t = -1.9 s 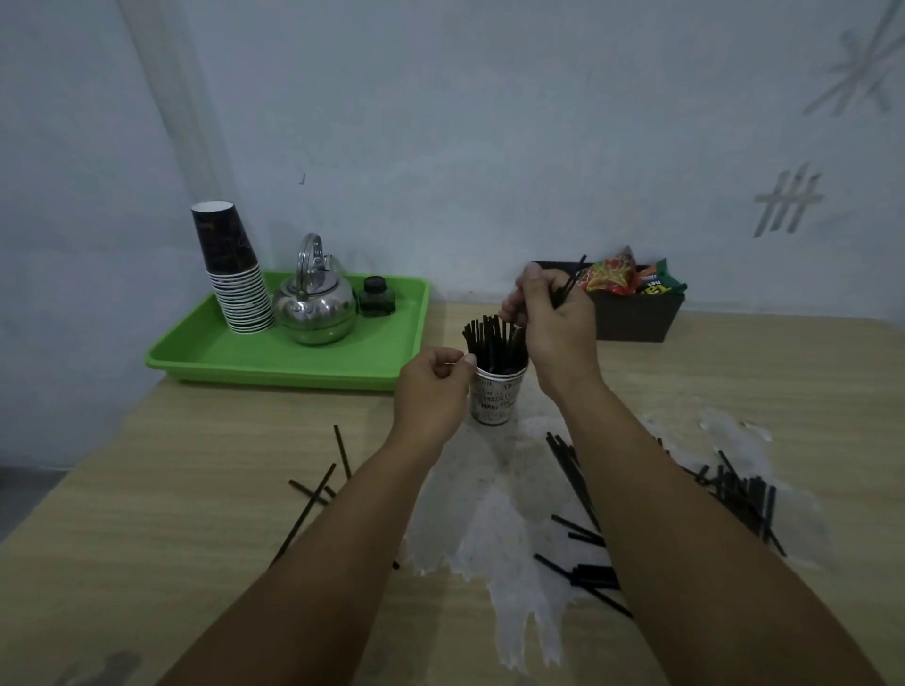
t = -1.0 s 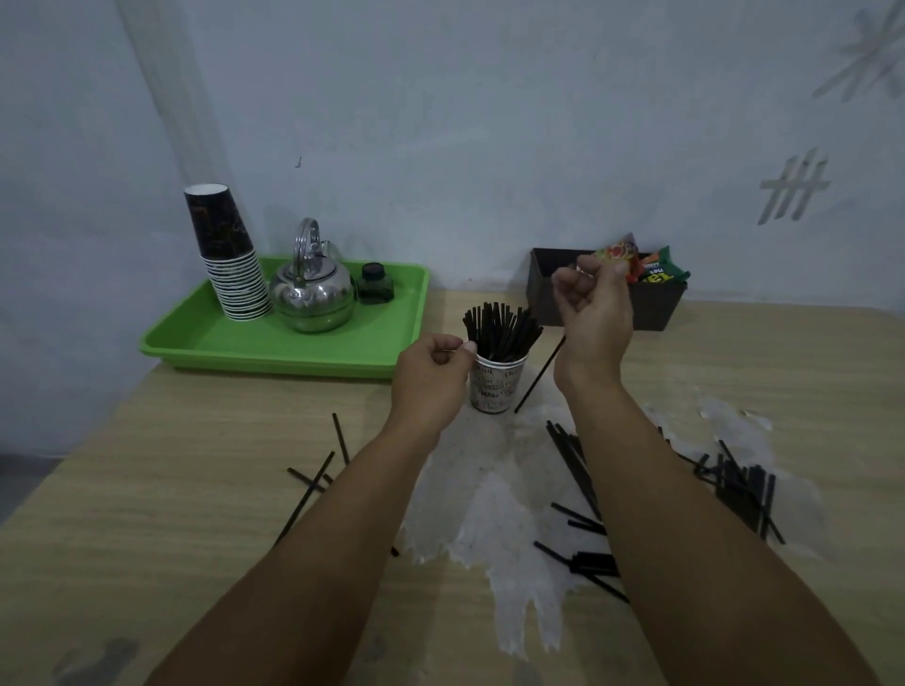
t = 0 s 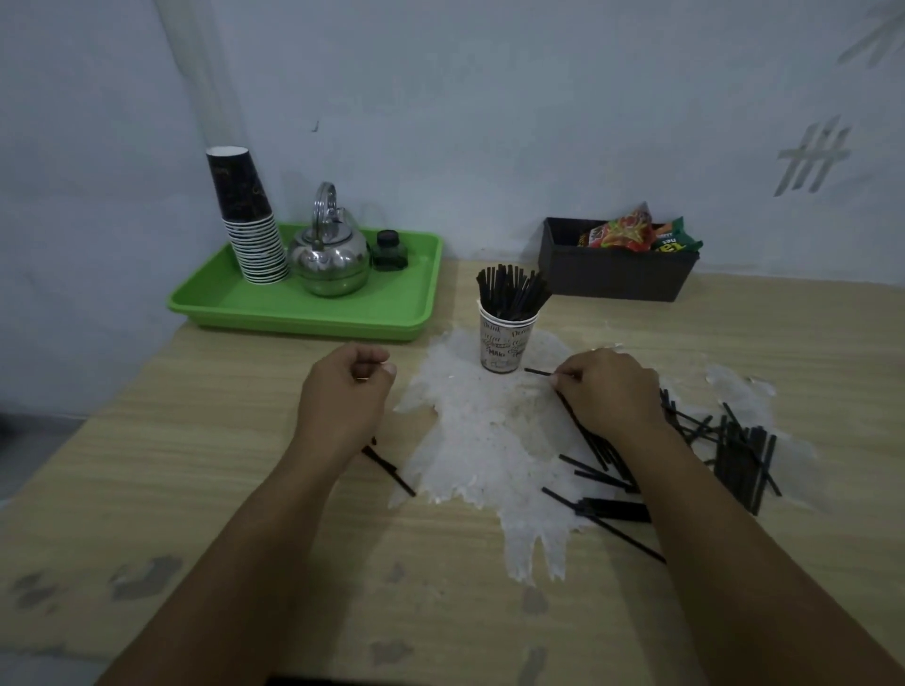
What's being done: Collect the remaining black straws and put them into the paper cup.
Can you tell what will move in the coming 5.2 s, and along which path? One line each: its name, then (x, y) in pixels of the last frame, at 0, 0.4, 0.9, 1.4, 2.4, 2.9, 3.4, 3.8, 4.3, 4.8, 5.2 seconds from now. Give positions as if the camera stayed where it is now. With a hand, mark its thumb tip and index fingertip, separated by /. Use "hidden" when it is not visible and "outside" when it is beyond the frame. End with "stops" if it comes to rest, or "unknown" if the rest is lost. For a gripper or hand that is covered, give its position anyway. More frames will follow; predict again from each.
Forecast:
black straw: (549, 373) (429, 402) (401, 369) (391, 370) (378, 387) (402, 379) (436, 382) (430, 360) (572, 263) (581, 189) (573, 189)
black straw: (362, 400) (362, 400) (362, 400) (362, 400) (362, 400) (364, 407) (366, 398) (429, 370) hidden hidden hidden
pair of black straws: (387, 468) (368, 453) (381, 445) (411, 378) hidden hidden hidden hidden hidden hidden hidden
black straw: hidden hidden hidden hidden (335, 406) (413, 402) hidden hidden hidden hidden hidden
left hand: (389, 365)/(389, 357) (331, 428)/(347, 409) (354, 435)/(357, 431) (377, 396)/(382, 400) (312, 415)/(315, 424) (360, 405)/(346, 413) (334, 411)/(334, 410) (398, 392)/(399, 394) (454, 332)/(455, 324) (480, 301)/(476, 305) (481, 301)/(476, 298)
right hand: (557, 365)/(554, 374) (490, 384)/(486, 392) (445, 363)/(431, 364) (403, 374)/(394, 380) (412, 374)/(404, 372) (426, 368)/(420, 370) (449, 368)/(441, 367) (431, 343)/(426, 356) (608, 243)/(588, 252) (585, 187)/(555, 207) (553, 176)/(526, 200)

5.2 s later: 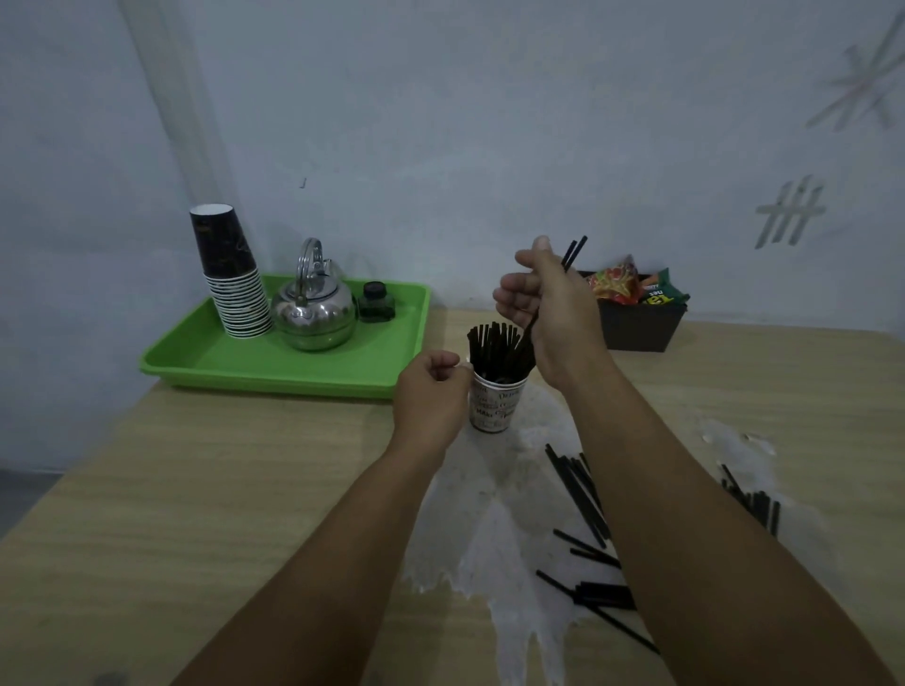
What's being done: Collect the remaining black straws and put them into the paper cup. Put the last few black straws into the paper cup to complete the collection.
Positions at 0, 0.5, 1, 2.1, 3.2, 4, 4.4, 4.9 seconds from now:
black straw: hidden (485, 492) (485, 492) (435, 363) hidden hidden hidden hidden
bunch of black straws: (758, 512) (758, 512) (758, 512) (758, 512) (758, 512) (758, 512) (743, 546) (725, 526)
thick bunch of black straws: (578, 492) (578, 492) (578, 492) (578, 492) (578, 492) (578, 492) (595, 501) (609, 517)
left hand: (468, 362)/(462, 360) (464, 359)/(464, 360) (482, 450)/(479, 446) (418, 386)/(437, 369) (459, 332)/(463, 299) (561, 484)/(570, 474) (637, 547)/(638, 531) (704, 596)/(660, 547)
right hand: (538, 242)/(511, 262) (545, 254)/(512, 261) (593, 257)/(579, 261) (488, 411)/(524, 360) (487, 408)/(530, 354) (625, 351)/(623, 336) (739, 481)/(770, 493) (722, 519)/(741, 537)

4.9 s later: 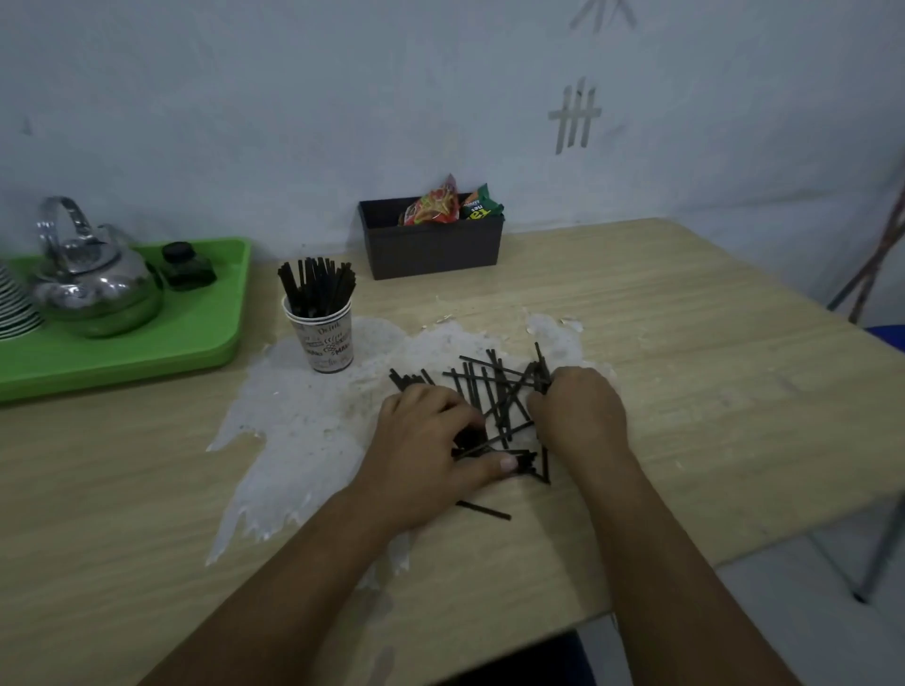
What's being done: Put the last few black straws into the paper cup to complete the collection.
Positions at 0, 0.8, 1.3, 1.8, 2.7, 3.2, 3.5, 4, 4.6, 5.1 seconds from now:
thin bunch of black straws: hidden hidden hidden (342, 365) (262, 373) (244, 409) (247, 412) (248, 417) (247, 417) (192, 298)
bunch of black straws: (506, 464) (506, 464) (506, 464) (506, 464) (506, 464) (378, 466) (374, 465) (376, 468) (375, 401) (401, 328)
bunch of black straws: (540, 396) (426, 407) (418, 415) hidden hidden (378, 410) stops
thick bunch of black straws: (444, 416) (364, 430) hidden hidden (344, 424) stops
left hand: (512, 454)/(486, 428) (412, 468)/(398, 432) (377, 386)/(384, 380) (355, 349)/(388, 365) (274, 358)/(287, 338) (244, 372)/(250, 370) (244, 382)/(257, 376) (233, 385)/(258, 382) (231, 390)/(257, 385) (173, 276)/(195, 270)
right hand: (539, 391)/(553, 401) (445, 400)/(457, 413) (441, 371)/(441, 379) (370, 393)/(358, 385) (369, 381)/(365, 375) (373, 469)/(379, 461) (370, 459)/(380, 453) (368, 471)/(370, 457) (378, 406)/(364, 403) (396, 327)/(377, 316)

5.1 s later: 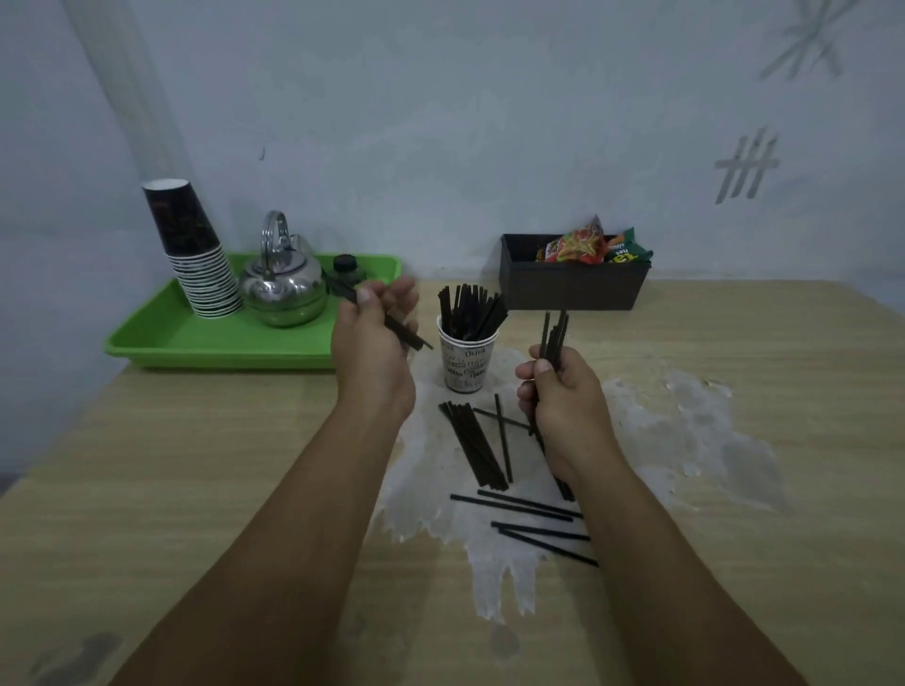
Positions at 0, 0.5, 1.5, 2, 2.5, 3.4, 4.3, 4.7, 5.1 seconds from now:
thin bunch of black straws: (378, 311) (428, 284) hidden hidden hidden hidden hidden hidden hidden
bunch of black straws: (547, 365) (548, 379) (549, 263) (481, 283) hidden hidden hidden hidden hidden
bunch of black straws: (561, 474) (561, 474) (561, 474) (561, 474) (561, 474) (560, 455) (545, 447) (542, 446) (538, 440)
thick bunch of black straws: (474, 446) (474, 446) (474, 446) (474, 446) (474, 446) (474, 446) (492, 458) stops
left hand: (366, 290)/(386, 288) (439, 280)/(458, 272) (442, 320)/(439, 291) (442, 320)/(436, 296) (440, 322)/(439, 298) (462, 404)/(468, 390) (504, 446)/(506, 408) (487, 436)/(488, 434) (481, 430)/(487, 420)
right hand: (542, 363)/(527, 350) (542, 373)/(531, 355) (549, 261)/(545, 245) (484, 290)/(469, 280) (514, 251)/(511, 239) (562, 433)/(592, 445) (561, 453)/(563, 450) (565, 455)/(560, 448) (565, 454)/(563, 429)

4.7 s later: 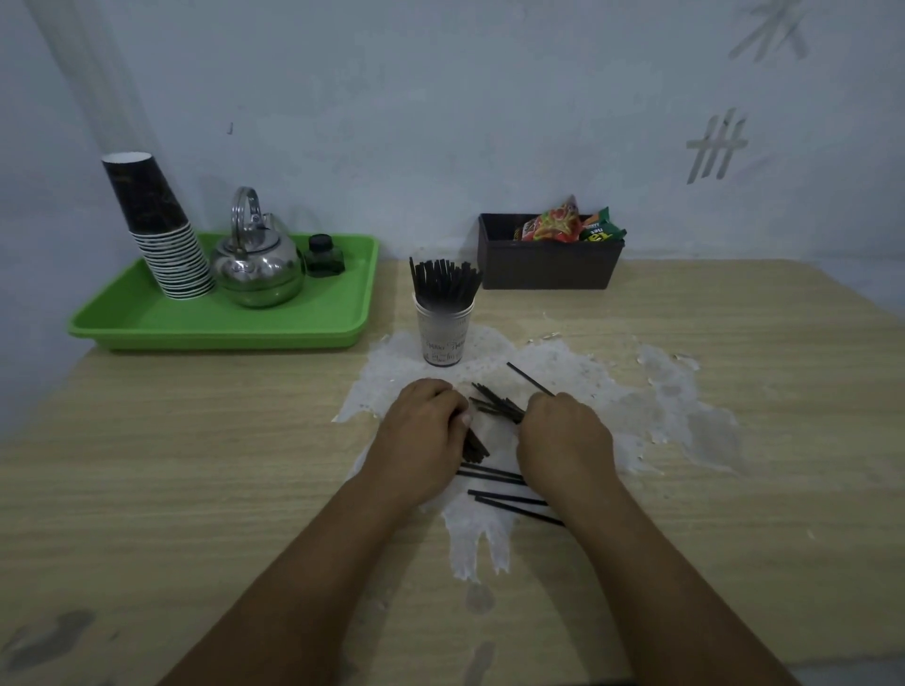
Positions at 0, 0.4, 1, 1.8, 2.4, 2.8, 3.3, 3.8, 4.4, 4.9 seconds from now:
bunch of black straws: (513, 410) (510, 405) (566, 332) (551, 373) (552, 350) (510, 258) (458, 273) hidden hidden hidden
left hand: (464, 409)/(465, 407) (458, 403)/(464, 394) (439, 389)/(448, 366) (434, 371)/(442, 347) (401, 299)/(401, 292) (415, 293)/(413, 296) (415, 295)/(416, 296) (412, 294)/(417, 299) (413, 348)/(414, 339) (400, 398)/(417, 377)
right hand: (539, 425)/(535, 419) (539, 425)/(538, 402) (549, 333)/(539, 330) (533, 328)/(520, 361) (591, 272)/(568, 320) (600, 198)/(550, 236) (506, 214)/(461, 247) (464, 236)/(494, 225) (548, 357)/(540, 364) (486, 411)/(506, 404)

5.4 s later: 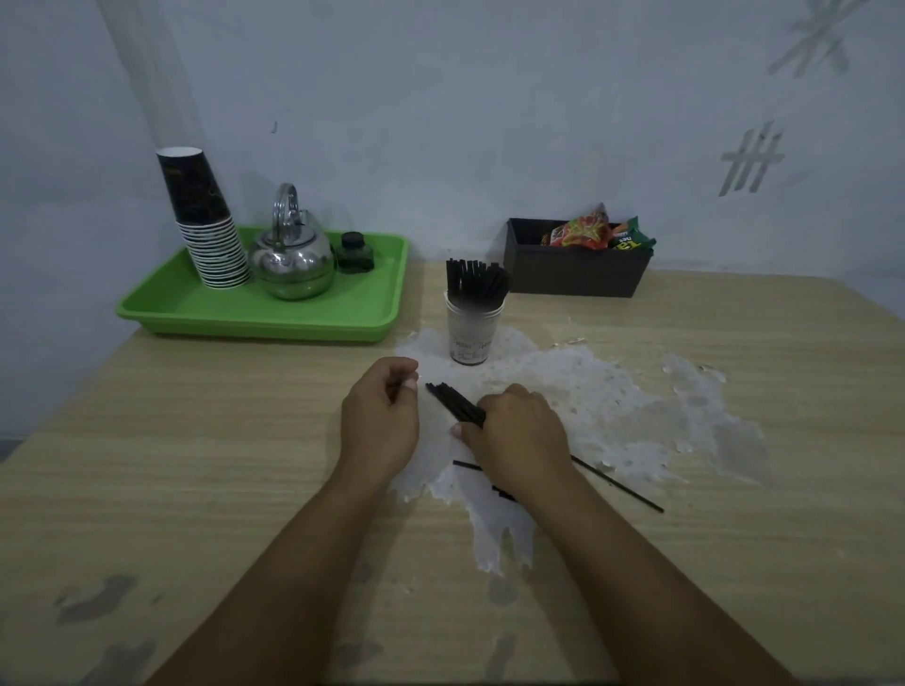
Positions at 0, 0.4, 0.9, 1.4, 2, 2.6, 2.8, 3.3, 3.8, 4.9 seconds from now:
thick bunch of black straws: (472, 414) (462, 414) (458, 410) (471, 404) (573, 348) (554, 376) (548, 372) (551, 285) (512, 285) (482, 290)
left hand: (408, 378)/(418, 362) (403, 375)/(408, 361) (397, 374)/(403, 359) (395, 373)/(401, 356) (419, 359)/(425, 341) (438, 324)/(438, 310) (436, 317)/(438, 304) (439, 276)/(437, 271) (450, 290)/(452, 284) (443, 290)/(456, 285)
right hand: (453, 420)/(484, 424) (463, 424)/(472, 420) (473, 419)/(468, 407) (480, 424)/(474, 398) (553, 318)/(541, 344) (538, 314)/(534, 355) (537, 313)/(538, 359) (612, 217)/(563, 262) (561, 220)/(509, 252) (470, 262)/(484, 247)

